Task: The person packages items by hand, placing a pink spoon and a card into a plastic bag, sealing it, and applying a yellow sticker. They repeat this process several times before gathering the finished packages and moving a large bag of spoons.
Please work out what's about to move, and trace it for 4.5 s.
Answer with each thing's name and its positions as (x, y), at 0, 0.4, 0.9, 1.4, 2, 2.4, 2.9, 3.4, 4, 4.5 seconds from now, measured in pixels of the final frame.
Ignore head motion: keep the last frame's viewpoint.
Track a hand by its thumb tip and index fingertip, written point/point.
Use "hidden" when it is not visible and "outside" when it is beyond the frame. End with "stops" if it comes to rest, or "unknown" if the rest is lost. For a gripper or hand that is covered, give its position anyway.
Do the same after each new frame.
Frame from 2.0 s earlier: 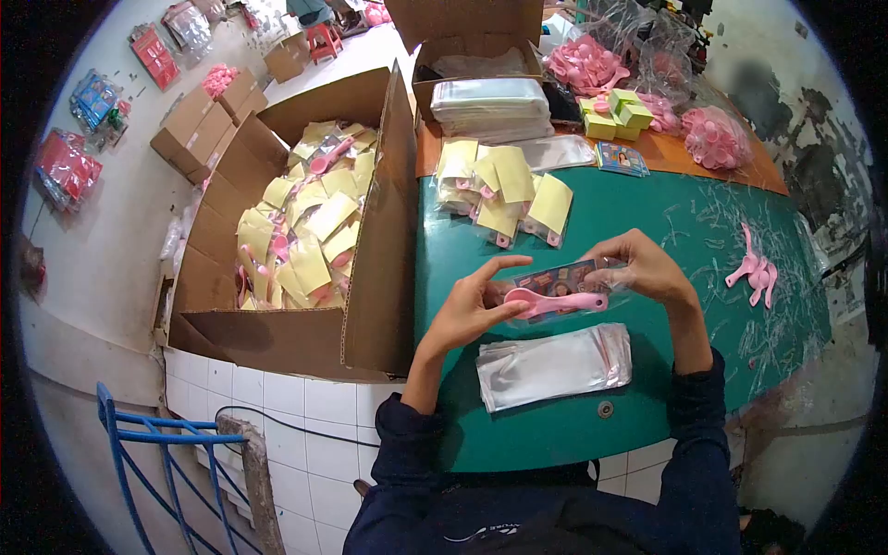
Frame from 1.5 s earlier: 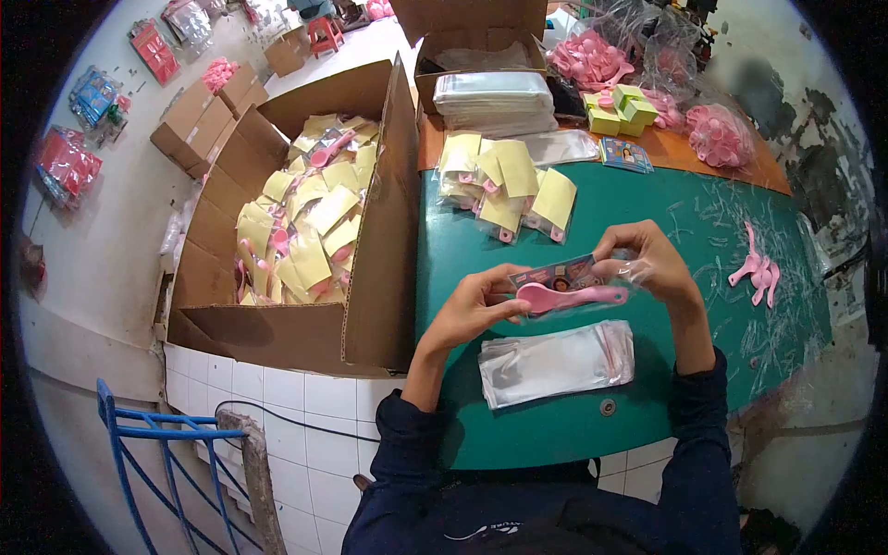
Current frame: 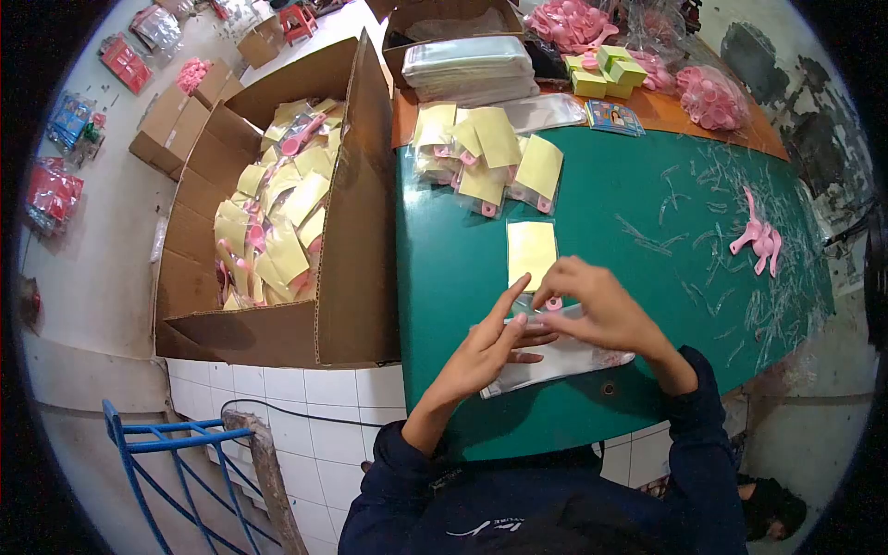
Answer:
clear packet with pink spoon and yellow-backed card: (531, 264) (532, 263) (531, 268) (529, 260) (533, 256) (531, 254) (519, 238) (458, 131) stops
pink plastic spoon: (748, 234) (748, 234) (748, 234) (748, 234) (748, 234) (748, 234) (755, 234) (761, 233) (697, 221) (628, 270)
left hand: (522, 316)/(521, 276) (514, 310)/(505, 276) (517, 315)/(526, 277) (515, 314)/(539, 303) (534, 298)/(524, 294) (527, 286)/(513, 285) (510, 261)/(505, 231) (565, 308)/(561, 288) (560, 309)/(560, 297) (569, 311)/(564, 308)
right hand: (545, 318)/(545, 295) (534, 345)/(537, 328) (674, 249)/(670, 243) (569, 322)/(564, 290) (571, 287)/(575, 285) (569, 276)/(574, 270) (717, 229)/(711, 215) (745, 242)/(746, 235) (729, 206)/(725, 209) (656, 233)/(646, 243)

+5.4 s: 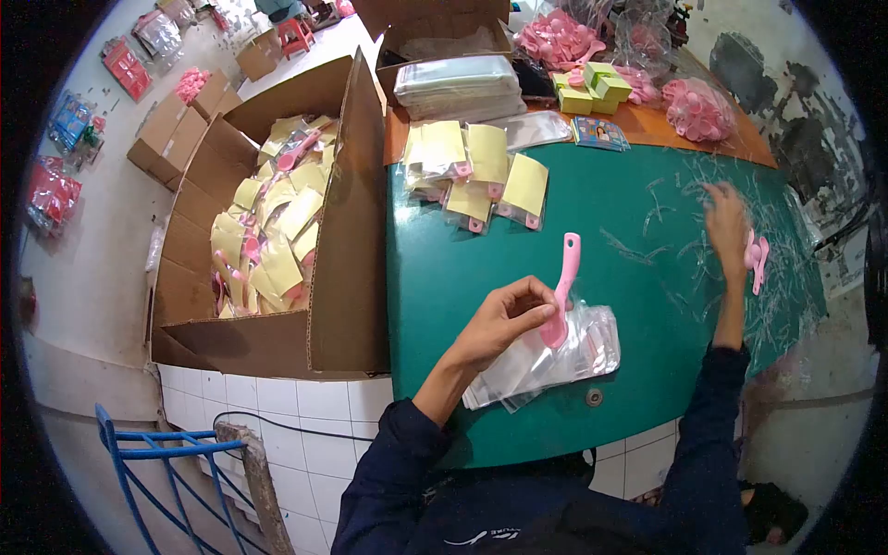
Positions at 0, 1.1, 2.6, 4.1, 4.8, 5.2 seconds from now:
pink plastic spoon: (565, 286) (565, 287) (544, 281) (558, 257) (468, 224) (469, 251)
clear plastic bag: (534, 355) (547, 354) (537, 334) (540, 292) (475, 217) (473, 239)
left hand: (554, 307)/(555, 306) (554, 316)/(554, 314) (538, 296)/(538, 299) (525, 277)/(537, 265) (457, 173)/(485, 190) (458, 195)/(480, 206)
right hand: (704, 204)/(703, 191) (566, 314)/(560, 315) (719, 198)/(719, 194) (580, 225)/(580, 211) (597, 115)/(606, 119) (617, 126)/(618, 115)

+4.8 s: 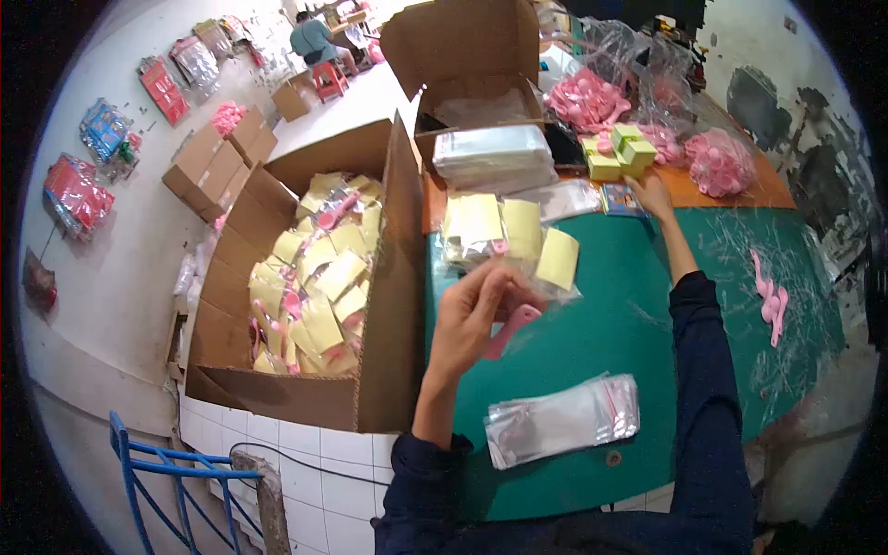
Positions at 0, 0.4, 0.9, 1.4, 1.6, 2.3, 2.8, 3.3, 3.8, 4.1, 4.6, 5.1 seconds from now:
pink plastic spoon: (511, 329) (510, 335) (526, 349) (521, 347) (521, 345) (508, 351) (500, 355) (508, 358) (508, 354) (512, 361) (520, 375) (547, 358)
clear plastic bag: (516, 319) (512, 323) (533, 334) (530, 332) (531, 330) (519, 334) (511, 337) (519, 342) (520, 339) (530, 346) (537, 357) (552, 342)
picture card with yellow back: (623, 200) (631, 201) (593, 291) (606, 252) (583, 276) (554, 320) (585, 275) (580, 309) (578, 310) (565, 325) (554, 337) (556, 328)
left hand: (499, 270)/(523, 283) (496, 277)/(516, 286) (534, 300)/(547, 306) (532, 292)/(544, 302) (531, 294)/(540, 303) (536, 310)/(532, 305) (520, 299)/(527, 309) (527, 302)/(535, 308) (532, 317)/(539, 311) (541, 326)/(547, 309) (555, 335)/(544, 284) (532, 341)/(535, 325)
right hand: (624, 183)/(633, 185) (643, 191)/(644, 180) (618, 281)/(618, 274) (622, 257)/(617, 247) (607, 270)/(601, 259) (580, 310)/(565, 299) (604, 263)/(601, 258) (598, 291)/(594, 286) (599, 291)/(593, 286) (580, 309)/(577, 297) (566, 347)/(562, 328) (583, 332)/(588, 324)

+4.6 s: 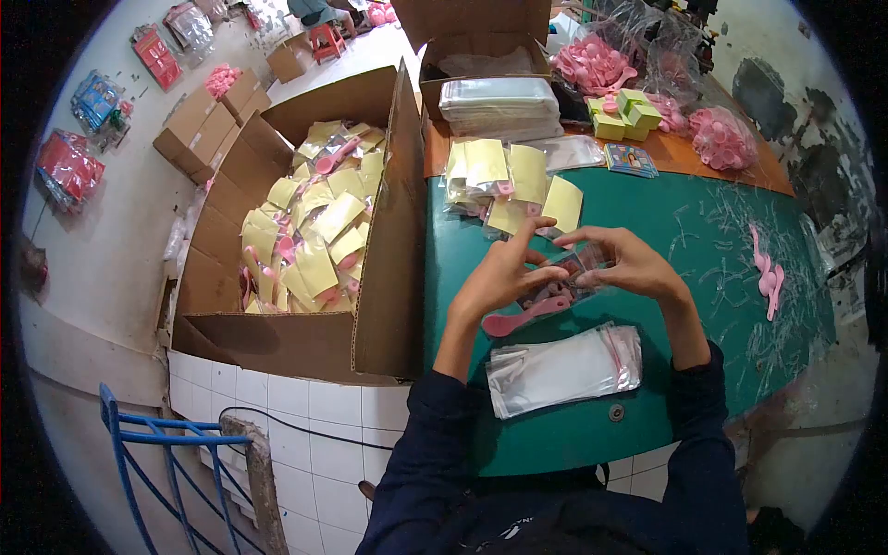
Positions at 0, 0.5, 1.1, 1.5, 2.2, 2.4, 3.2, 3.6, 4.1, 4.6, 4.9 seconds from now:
pink plastic spoon: (527, 315) (554, 298) (553, 298) (550, 304) (544, 315) (546, 318) (552, 334) (548, 334) (560, 324) stops
clear plastic bag: (545, 296) (560, 281) (535, 283) (531, 288) (528, 295) (530, 299) (534, 315) (532, 308) (540, 306) (535, 301) (534, 300)
picture card with yellow back: (562, 277) (564, 269) (532, 265) (529, 272) (527, 281) (529, 288) (532, 302) (531, 297) (539, 297) (532, 295) (531, 294)
left hand: (565, 273)/(553, 223) (540, 279)/(542, 265) (527, 323)/(513, 296) (503, 336)/(494, 308) (524, 360)/(515, 310) (529, 361)/(523, 311) (528, 352)/(517, 312) (526, 344)/(535, 332) (524, 354)/(527, 324) (538, 342)/(529, 342) (535, 340)/(523, 334)
right hand: (576, 285)/(571, 267) (593, 271)/(598, 264) (564, 329)/(559, 294) (547, 355)/(544, 333) (538, 369)/(540, 353) (541, 373)/(543, 355) (556, 402)/(562, 389) (729, 245)/(739, 220) (577, 340)/(577, 328) (569, 328)/(572, 326) (566, 319)/(571, 315)

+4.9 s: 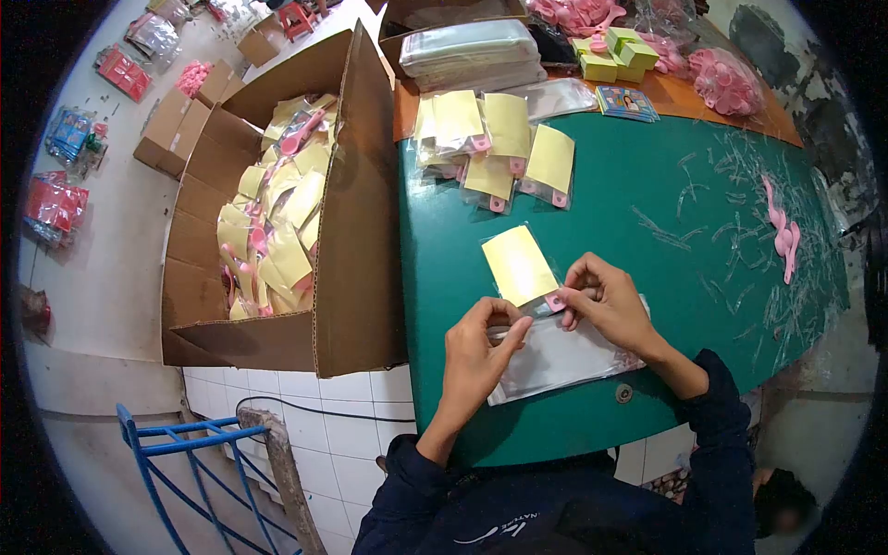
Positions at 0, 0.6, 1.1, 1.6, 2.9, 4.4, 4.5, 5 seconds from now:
pink plastic spoon: (552, 298) (536, 309) (509, 219) stops
clear plastic bag: (523, 272) (517, 273) (469, 198) stops
picture card with yellow back: (519, 265) (515, 263) (467, 190) stops
pink plastic spoon: (783, 241) (783, 241) (786, 240) (717, 208) (611, 240) (474, 243) (471, 234) (509, 269)
clear plastic bag: (565, 357) (565, 357) (565, 357) (572, 350) (552, 317) (470, 198) (469, 193) (516, 246)
picture card with yellow back: (627, 103) (627, 103) (627, 103) (627, 103) (627, 103) (623, 100) (625, 100) (624, 140)
left hand: (525, 320)/(512, 312) (516, 314)/(507, 280) (571, 312)/(563, 284) (582, 320)/(574, 305) (556, 285)/(553, 288) (443, 163)/(457, 153) (449, 151)/(464, 143) (524, 198)/(546, 201)
right hand: (561, 293)/(567, 287) (650, 240)/(649, 219) (783, 255)/(789, 259) (748, 184)/(743, 187) (643, 186)/(650, 207) (634, 93)/(647, 97) (646, 93)/(657, 94) (660, 136)/(654, 121)

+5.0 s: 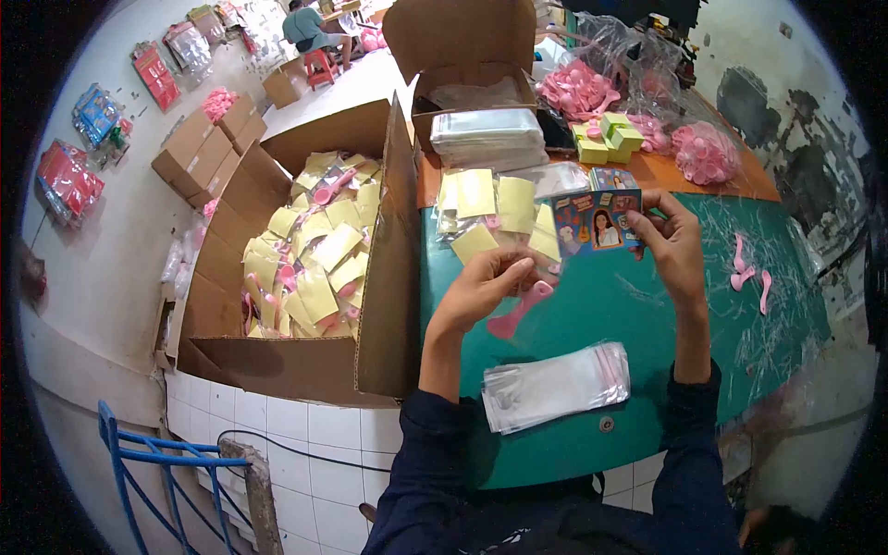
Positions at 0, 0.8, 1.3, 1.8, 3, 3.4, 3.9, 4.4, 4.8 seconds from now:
pink plastic spoon: (519, 309) (518, 324) (535, 338) (556, 380) (551, 381) (552, 390) (560, 400) (564, 430) (564, 440)
clear plastic bag: (524, 294) (528, 308) (550, 321) (559, 369) (527, 368) (535, 378) (541, 384) (543, 399) (544, 407)
picture card with yellow back: (598, 222) (585, 269) (567, 304) (553, 362) (525, 352) (531, 357) (538, 368) (542, 393) (543, 401)
left hand: (530, 261)/(545, 264) (545, 284)/(552, 291) (560, 301)/(552, 249) (537, 380)/(525, 308) (517, 427)/(507, 387) (516, 418)/(515, 392) (524, 431)/(538, 426) (531, 453)/(526, 446) (532, 447)/(524, 440)
right hand: (628, 215)/(625, 204) (616, 254)/(614, 239) (585, 305)/(590, 289) (586, 354)/(581, 342) (536, 443)/(537, 428) (641, 399)/(640, 385) (566, 426)/(570, 404) (568, 443)/(572, 432) (569, 434)/(575, 424)

